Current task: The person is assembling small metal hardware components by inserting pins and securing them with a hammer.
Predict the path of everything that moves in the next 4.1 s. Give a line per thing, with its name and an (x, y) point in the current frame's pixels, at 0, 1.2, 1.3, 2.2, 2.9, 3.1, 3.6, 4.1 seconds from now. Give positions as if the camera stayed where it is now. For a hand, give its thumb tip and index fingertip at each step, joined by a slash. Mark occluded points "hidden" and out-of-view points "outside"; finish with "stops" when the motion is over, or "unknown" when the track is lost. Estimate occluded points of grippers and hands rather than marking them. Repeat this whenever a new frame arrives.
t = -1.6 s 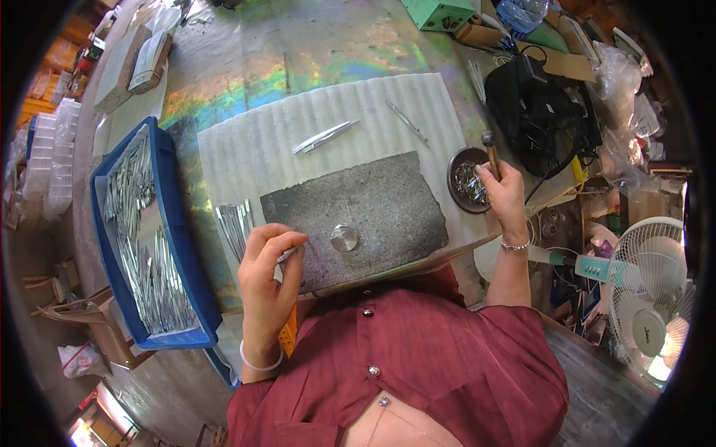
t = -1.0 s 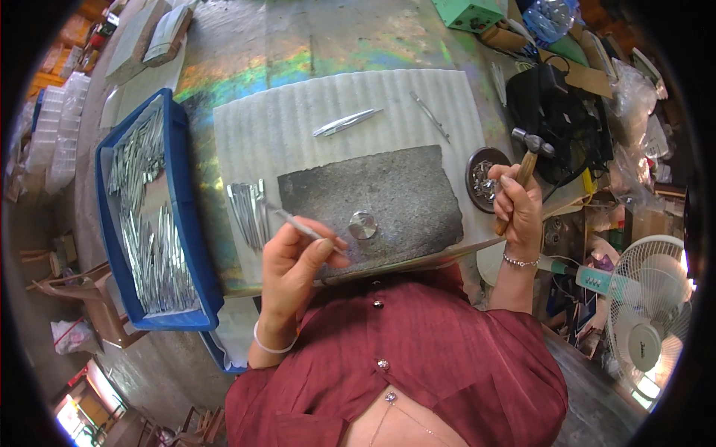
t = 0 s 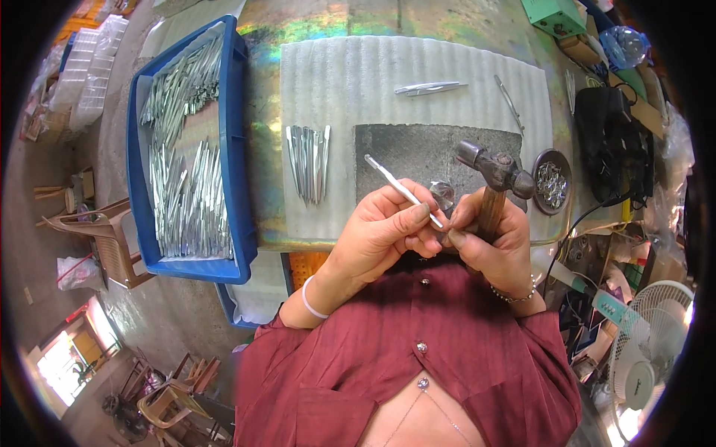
ball-peen hammer with wooden handle: (493, 196) (462, 182) (477, 182) (486, 190) (486, 192) (484, 191) (484, 251) (526, 222)
silver metal tweezers: (404, 191) (384, 183) (397, 185) (404, 194) (410, 197) (428, 221) (443, 220) (458, 219)
left hand: (416, 206)/(428, 203) (418, 200)/(420, 193) (426, 202)/(429, 197) (425, 201)/(434, 197) (425, 201)/(433, 198) (430, 207)/(441, 199) (437, 223)/(447, 213) (437, 216)/(446, 206)
right hand: (456, 237)/(456, 222) (452, 208)/(464, 182) (465, 208)/(472, 187) (470, 213)/(475, 192) (468, 212)/(474, 191) (468, 211)/(473, 191) (466, 253)/(474, 231) (516, 250)/(527, 214)

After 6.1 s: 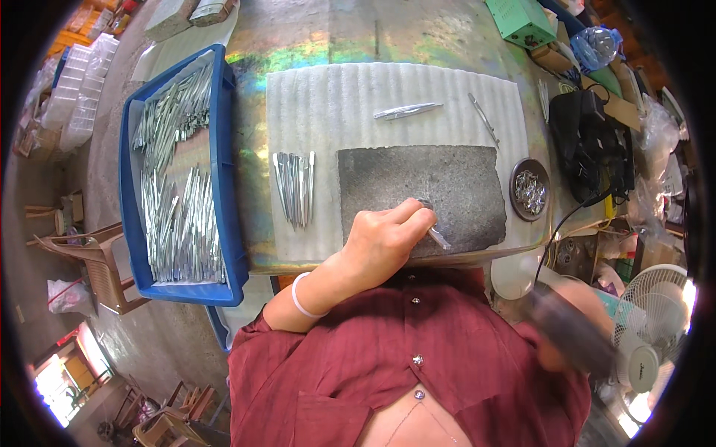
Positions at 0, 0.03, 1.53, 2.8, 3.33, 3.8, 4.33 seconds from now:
ball-peen hammer with wooden handle: (568, 330) (609, 377) (454, 178) stops
silver metal tweezers: (434, 235) (434, 234) (387, 168) (427, 236) (425, 246) (423, 255) (432, 253)
thin flat metal tool: (483, 118) (483, 118) (471, 99) (452, 223) (453, 221) (448, 215) (448, 214)
left hand: (414, 230)/(422, 223) (415, 230)/(423, 222) (408, 188)/(407, 170) (428, 245)/(431, 230) (437, 252)/(438, 236) (426, 248)/(427, 237) (438, 242)/(429, 238)
right hand: (525, 328)/(546, 291) (542, 352)/(577, 315) (472, 103)/(471, 84) (442, 235)/(450, 219) (443, 238)/(452, 221) (438, 225)/(441, 225) (445, 217)/(450, 220)

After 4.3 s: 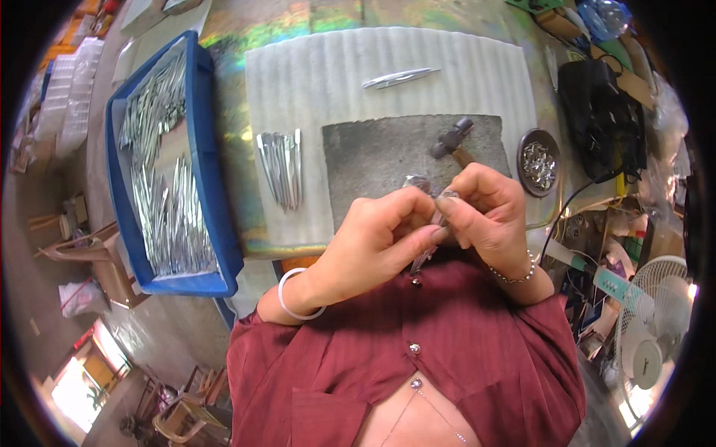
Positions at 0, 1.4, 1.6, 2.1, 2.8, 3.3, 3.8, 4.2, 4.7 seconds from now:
silver metal tweezers: (431, 240) (426, 248) (429, 250) (446, 254) (450, 248) (445, 250) (404, 207) (343, 205) (413, 209)
thin flat metal tool: (447, 199) (443, 207) (449, 208) (471, 213) (475, 211) (471, 212) (528, 148) (520, 118) (512, 93)
left hand: (437, 228)/(428, 223) (444, 233)/(430, 234) (450, 237)/(436, 237) (467, 243)/(450, 240) (473, 240)/(454, 237) (468, 243)/(449, 239) (417, 199)/(410, 193) (328, 191)/(328, 173) (381, 195)/(375, 189)
right hand: (445, 201)/(452, 204) (441, 179)/(446, 195) (449, 183)/(452, 200) (472, 186)/(472, 202) (483, 189)/(478, 201) (481, 194)/(469, 201) (548, 113)/(535, 122) (497, 78)/(503, 65) (455, 235)/(443, 208)

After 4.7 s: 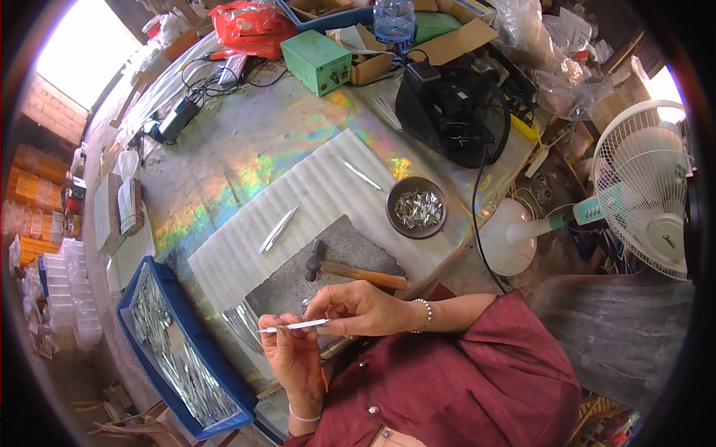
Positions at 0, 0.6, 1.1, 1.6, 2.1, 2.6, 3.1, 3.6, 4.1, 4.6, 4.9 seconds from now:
silver metal tweezers: (295, 326) (342, 348) (333, 351) (318, 343) (316, 351) (317, 353) (311, 352) (312, 354) (262, 361) (244, 331) (246, 330)
left hand: (277, 327)/(277, 324) (341, 352)/(339, 347) (337, 353)/(339, 345) (321, 345)/(325, 341) (319, 351)/(320, 348) (322, 352)/(322, 352) (310, 350)/(320, 345) (315, 353)/(318, 348) (256, 367)/(256, 357) (243, 328)/(233, 326) (241, 324)/(232, 322)
right hand: (323, 329)/(307, 318) (332, 332)/(328, 331) (316, 334)/(321, 332) (304, 329)/(308, 326) (303, 332)/(303, 331) (302, 336)/(304, 334) (294, 337)/(301, 330) (296, 336)/(300, 334) (294, 343)/(286, 335) (349, 282)/(339, 270) (361, 282)/(341, 258)

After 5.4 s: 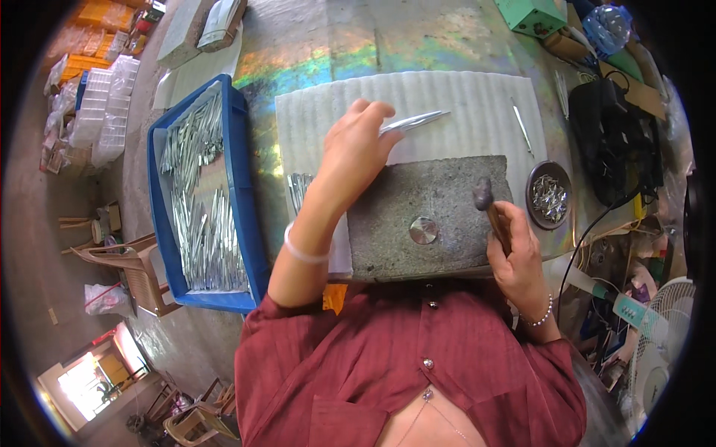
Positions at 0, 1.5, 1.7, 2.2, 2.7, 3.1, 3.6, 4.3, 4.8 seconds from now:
ball-peen hammer with wooden handle: (493, 218) (585, 192) (553, 201) (472, 233) (473, 232) (470, 226) (462, 221) stops
silver metal tweezers: (411, 120) (372, 238) (375, 227) (393, 224) (388, 233) (365, 220) (386, 227) (388, 234) (414, 257)
left hand: (396, 131)/(387, 117) (389, 230)/(393, 218) (391, 234)/(399, 227) (409, 239)/(416, 230) (417, 249)/(421, 241) (384, 228)/(389, 223) (415, 237)/(416, 234) (413, 239)/(418, 232) (416, 243)/(426, 234)
right hand: (497, 238)/(499, 203) (569, 192)/(568, 194) (532, 216)/(532, 213) (443, 266)/(438, 252) (443, 260)/(445, 252) (450, 246)/(457, 221) (448, 245)/(453, 222) stops

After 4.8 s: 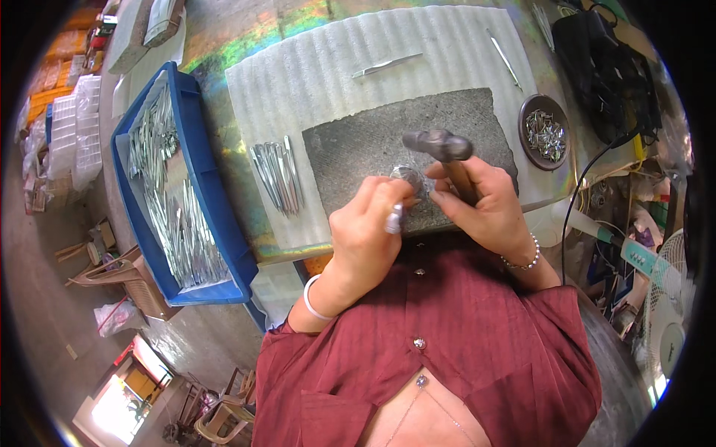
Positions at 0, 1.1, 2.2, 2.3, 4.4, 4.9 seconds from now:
ball-peen hammer with wooden handle: (452, 167) (446, 244) (443, 260) (443, 262) (442, 148) (442, 148)
thin flat metal tool: (505, 59) (505, 59) (505, 59) (505, 59) (495, 160) (425, 199)
silver metal tweezers: (396, 215) (424, 205) (431, 208) (418, 201) (385, 213) (408, 223)
left hand: (398, 198)/(407, 186) (406, 203)/(414, 191) (405, 203)/(416, 194) (400, 202)/(410, 192) (390, 207)/(396, 181) (411, 218)/(409, 203)
right hand: (435, 197)/(435, 173) (487, 266)/(479, 219) (564, 383)/(558, 372) (510, 283)/(492, 243) (494, 153)/(490, 143) (420, 212)/(422, 198)

